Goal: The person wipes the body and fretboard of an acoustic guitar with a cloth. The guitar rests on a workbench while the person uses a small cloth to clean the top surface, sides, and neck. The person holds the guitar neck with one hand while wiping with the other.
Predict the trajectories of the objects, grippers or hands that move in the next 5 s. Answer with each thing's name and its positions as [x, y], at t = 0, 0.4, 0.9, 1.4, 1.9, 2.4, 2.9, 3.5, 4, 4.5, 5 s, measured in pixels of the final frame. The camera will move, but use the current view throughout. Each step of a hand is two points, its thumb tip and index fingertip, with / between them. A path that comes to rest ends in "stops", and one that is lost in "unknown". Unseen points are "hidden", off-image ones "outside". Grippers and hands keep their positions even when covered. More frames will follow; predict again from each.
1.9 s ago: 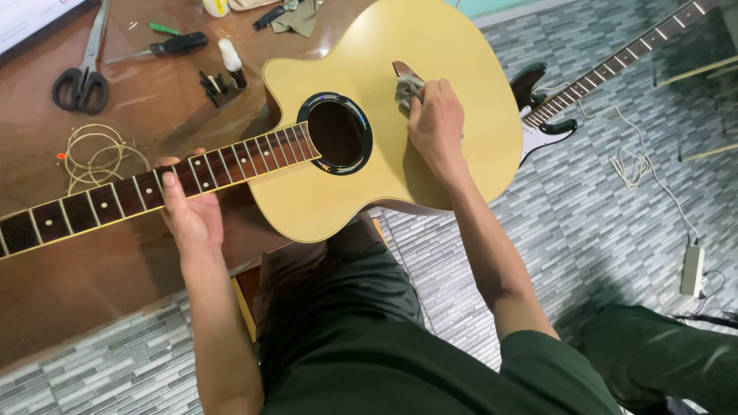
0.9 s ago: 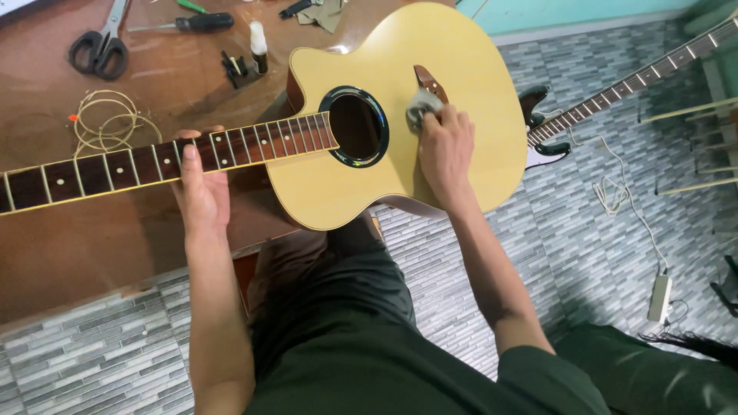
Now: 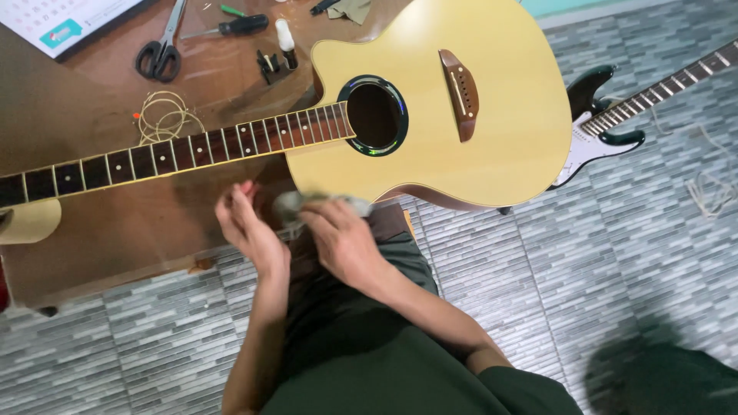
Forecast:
small grey cloth: [309, 207] [309, 248] [301, 274] [258, 232] [235, 161] [30, 186] [24, 192] [67, 196] [61, 183] [147, 170] [93, 224]
left hand: [238, 190]/[240, 183] [291, 236]/[294, 242] [287, 288]/[276, 264] [239, 223]/[233, 207] [162, 155]/[173, 143] outside/[17, 176] outside/[18, 175] [41, 176]/[41, 179] [25, 167]/[31, 173] [127, 144]/[133, 153] [109, 209]/[102, 203]
right hand: [314, 223]/[306, 214] [322, 234]/[330, 240] [326, 224]/[335, 228] [292, 173]/[297, 158] [312, 155]/[326, 130] [305, 159]/[324, 132] [306, 159]/[324, 133] [307, 160]/[324, 130] [308, 159]/[323, 132] [307, 157]/[321, 129] [311, 161]/[315, 132]

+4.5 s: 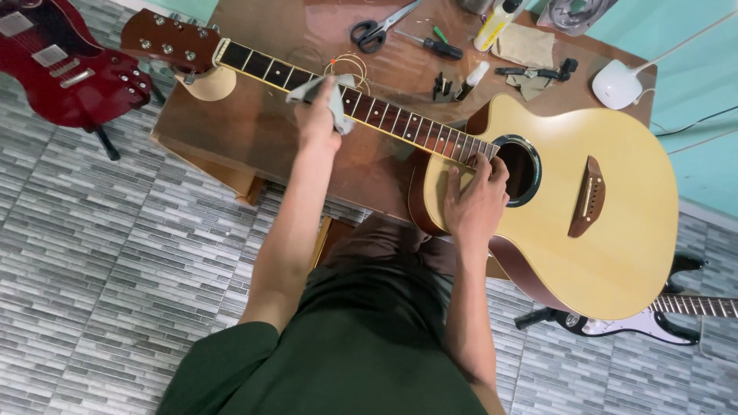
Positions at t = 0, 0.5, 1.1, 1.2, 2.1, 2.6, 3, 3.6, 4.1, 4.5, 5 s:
small grey cloth: [324, 99] [264, 111] [365, 171] [364, 167] [361, 178] [361, 178] [361, 178] [378, 144] [406, 151] [438, 128] [424, 131]
left hand: [325, 73]/[319, 82] [279, 109]/[273, 101] [301, 83]/[271, 53] [327, 95]/[293, 59] [375, 133]/[363, 97] [376, 137]/[354, 93] [358, 126]/[344, 96] [370, 149]/[379, 145] [415, 156]/[414, 146] [427, 131]/[438, 116] [420, 139]/[430, 131]
right hand: [454, 166]/[477, 153] [451, 171]/[475, 152] [356, 193]/[366, 171] [352, 194]/[365, 173] [391, 134]/[400, 107] [370, 121]/[361, 91] [381, 139]/[379, 126] [429, 177]/[441, 160] [453, 167]/[476, 138] stops

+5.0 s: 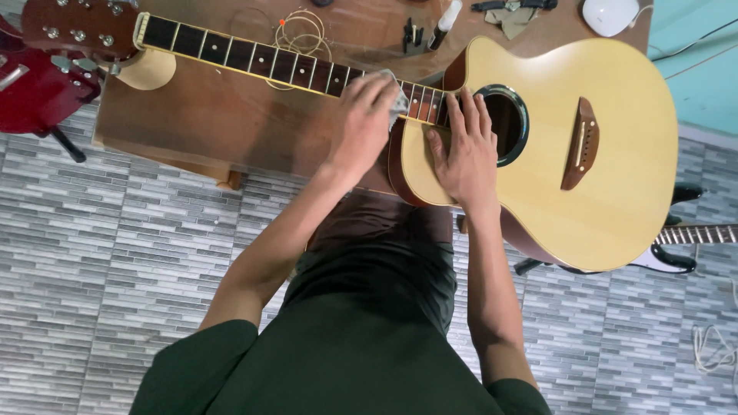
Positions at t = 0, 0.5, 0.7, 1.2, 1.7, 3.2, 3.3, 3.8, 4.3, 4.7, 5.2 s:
small grey cloth: [392, 97] [408, 94] [393, 84] [389, 86] [415, 101] [482, 143] [489, 135] [459, 116] [465, 111] [532, 100] [504, 168]
left hand: [389, 107]/[399, 97] [379, 130]/[371, 118] [379, 107]/[373, 99] [369, 99]/[344, 124] [378, 103]/[374, 104] [390, 127]/[383, 107] [390, 129]/[383, 109] [392, 128]/[386, 105] [391, 121]/[383, 105] [394, 118]/[380, 107] [398, 112]/[377, 105]
right hand: [428, 133]/[451, 96] [417, 109]/[413, 90] [401, 98]/[396, 87] [412, 86]/[393, 85] [425, 113]/[412, 102] [485, 150]/[480, 129] [488, 145]/[490, 124] [471, 124]/[461, 112] [471, 124]/[462, 111] [533, 112]/[539, 94] [501, 164]/[514, 148]

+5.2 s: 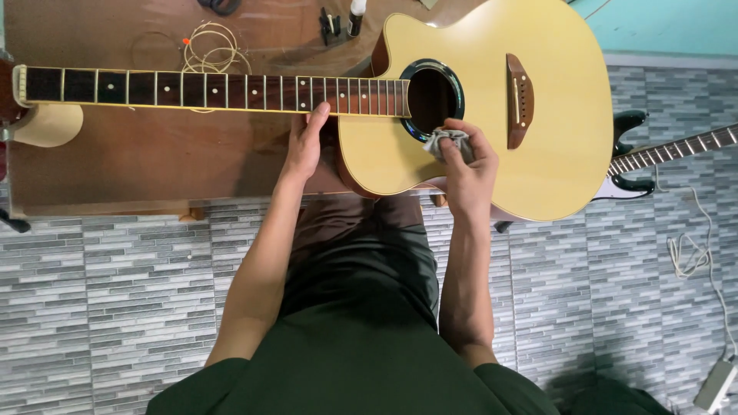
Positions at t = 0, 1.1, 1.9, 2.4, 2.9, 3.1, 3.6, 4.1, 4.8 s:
small grey cloth: [447, 143] [366, 96] [344, 85] [346, 76] [337, 88] [342, 52] [296, 133] [266, 157] [273, 39]
left hand: [331, 109]/[311, 105] [330, 119]/[319, 103] [335, 114]/[321, 93] [323, 106]/[329, 110] [319, 104]/[330, 92] [321, 109]/[327, 105] [304, 150]/[279, 116] [279, 170]/[277, 154] [295, 157]/[279, 137]
right hand: [444, 140]/[452, 121] [378, 102]/[369, 90] [357, 86]/[344, 83] [362, 87]/[356, 75] [347, 87]/[341, 78] [348, 56]/[344, 44] [319, 125]/[317, 117] [414, 159]/[422, 138] [415, 164]/[423, 138]

